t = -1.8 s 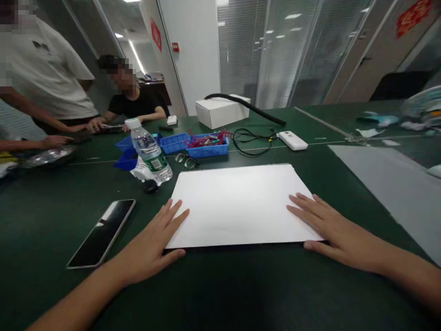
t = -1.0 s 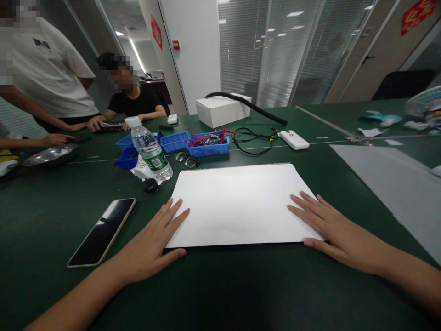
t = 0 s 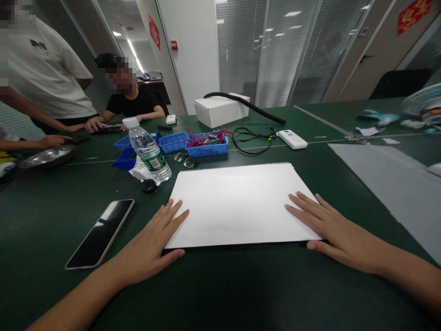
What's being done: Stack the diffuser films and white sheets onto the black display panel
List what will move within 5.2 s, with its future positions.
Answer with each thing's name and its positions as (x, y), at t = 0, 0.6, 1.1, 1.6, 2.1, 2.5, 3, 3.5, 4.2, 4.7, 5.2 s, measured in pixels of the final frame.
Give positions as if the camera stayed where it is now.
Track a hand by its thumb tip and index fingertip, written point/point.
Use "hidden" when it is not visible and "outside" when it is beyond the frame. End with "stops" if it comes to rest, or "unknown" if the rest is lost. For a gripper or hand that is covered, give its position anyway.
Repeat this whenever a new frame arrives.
right hand: (304, 243)/(288, 208) (322, 197)/(311, 187) (321, 198)/(316, 186) (319, 196)/(323, 183) (312, 206)/(306, 189) (312, 204)/(306, 189) (317, 198)/(309, 188) (337, 197)/(329, 179) (323, 194)/(319, 179) (318, 199)/(312, 188) (319, 199)/(316, 196)

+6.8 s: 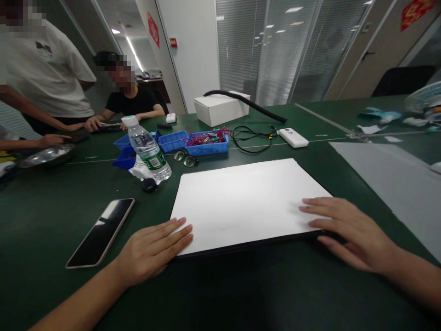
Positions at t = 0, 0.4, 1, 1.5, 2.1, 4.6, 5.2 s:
left hand: (175, 254)/(192, 239) (174, 262)/(196, 245) (171, 269)/(193, 245) (179, 263)/(189, 243) (174, 244)/(190, 240) (176, 221)/(175, 204) (176, 223)/(176, 205)
right hand: (322, 235)/(311, 226) (318, 244)/(298, 241) (325, 238)/(300, 236) (327, 237)/(303, 234) (329, 224)/(315, 220) unknown

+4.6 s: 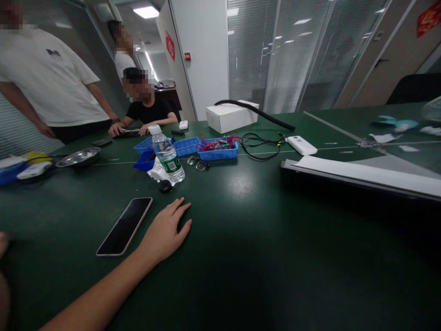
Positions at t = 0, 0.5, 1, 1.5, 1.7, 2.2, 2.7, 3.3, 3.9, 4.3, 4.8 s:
white sheet: hidden hidden (400, 201) (384, 197) (382, 194) (379, 195) (379, 195) (387, 193) (396, 199) (393, 194) (390, 193)
translucent diffuser film: hidden hidden (293, 189) (293, 189) (293, 189) (293, 189) (293, 189) (298, 170) (321, 174) (318, 171) (317, 168)
translucent diffuser film: hidden hidden hidden (286, 174) (286, 174) (286, 174) (286, 175) (293, 170) (311, 177) (308, 174) (309, 172)
left hand: (190, 219)/(189, 204) (191, 220)/(190, 205) (169, 201)/(181, 204) (192, 219)/(196, 214) (193, 223)/(198, 214) stops

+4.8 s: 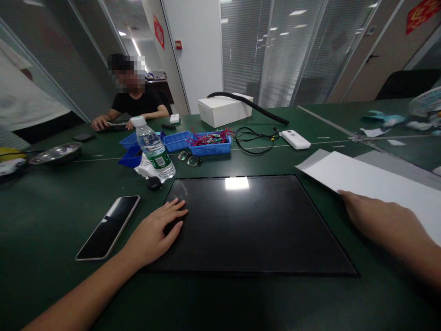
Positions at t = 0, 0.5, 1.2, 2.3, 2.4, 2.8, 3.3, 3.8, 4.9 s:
white sheet: (380, 186) (381, 186) (379, 185) (331, 203) (331, 203) (331, 204) (328, 205) (311, 208) (277, 224)
translucent diffuser film: (310, 163) (309, 163) (310, 179) hidden hidden hidden hidden hidden hidden
translucent diffuser film: (302, 166) (301, 168) (328, 160) stops
right hand: (346, 202)/(342, 195) (346, 200)/(348, 202) (341, 199)/(346, 196) (324, 238)/(314, 233) (326, 236)/(313, 229) (327, 227)/(317, 221) (328, 230)/(314, 224) (321, 256)/(296, 240) (324, 240)/(302, 220)

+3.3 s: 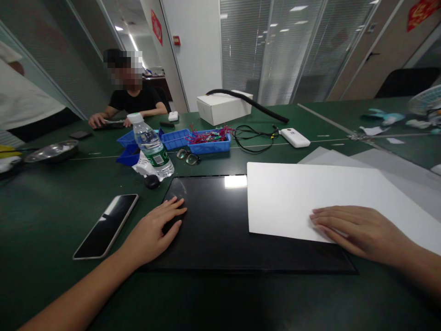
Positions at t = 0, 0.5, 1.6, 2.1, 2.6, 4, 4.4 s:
white sheet: (327, 203) (310, 206) (276, 222) (268, 214) (258, 226) (250, 219) (247, 218)
left hand: (181, 223)/(187, 210) (183, 222)/(187, 210) (186, 228)/(188, 208) (189, 235)/(187, 203) (188, 230)/(190, 207) (173, 214)/(176, 200) (179, 217)/(177, 199)
right hand: (327, 228)/(313, 222) (320, 254)/(295, 238) (323, 238)/(301, 218) (316, 231)/(299, 210) (317, 251)/(295, 223) (317, 207)/(318, 195) (330, 198)/(324, 182)

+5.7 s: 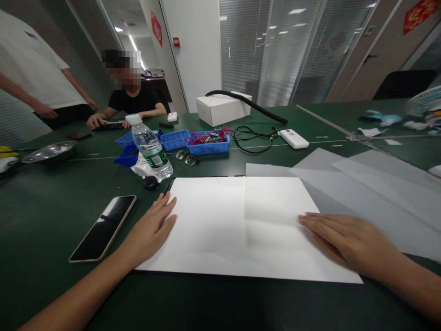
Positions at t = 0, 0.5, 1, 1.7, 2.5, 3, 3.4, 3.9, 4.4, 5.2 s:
translucent diffuser film: (320, 200) (308, 208) (288, 215) (280, 223) (266, 218) (262, 222) (257, 231) (253, 232) (246, 225) (243, 224)
left hand: (176, 217)/(176, 199) (183, 225)/(181, 200) (181, 224)/(180, 201) (181, 223)/(180, 201) (183, 226)/(180, 201) (180, 223)/(185, 205) (182, 225)/(186, 206) (182, 225)/(184, 206) (180, 221)/(177, 200) (173, 216)/(176, 200)
right hand: (317, 235)/(301, 226) (322, 212)/(316, 202) (311, 228)/(299, 212) (311, 233)/(296, 213) (311, 240)/(292, 218) (314, 220)/(303, 201) (309, 228)/(297, 205) (311, 220)/(303, 201) (312, 227)/(298, 207) (316, 258)/(295, 220)

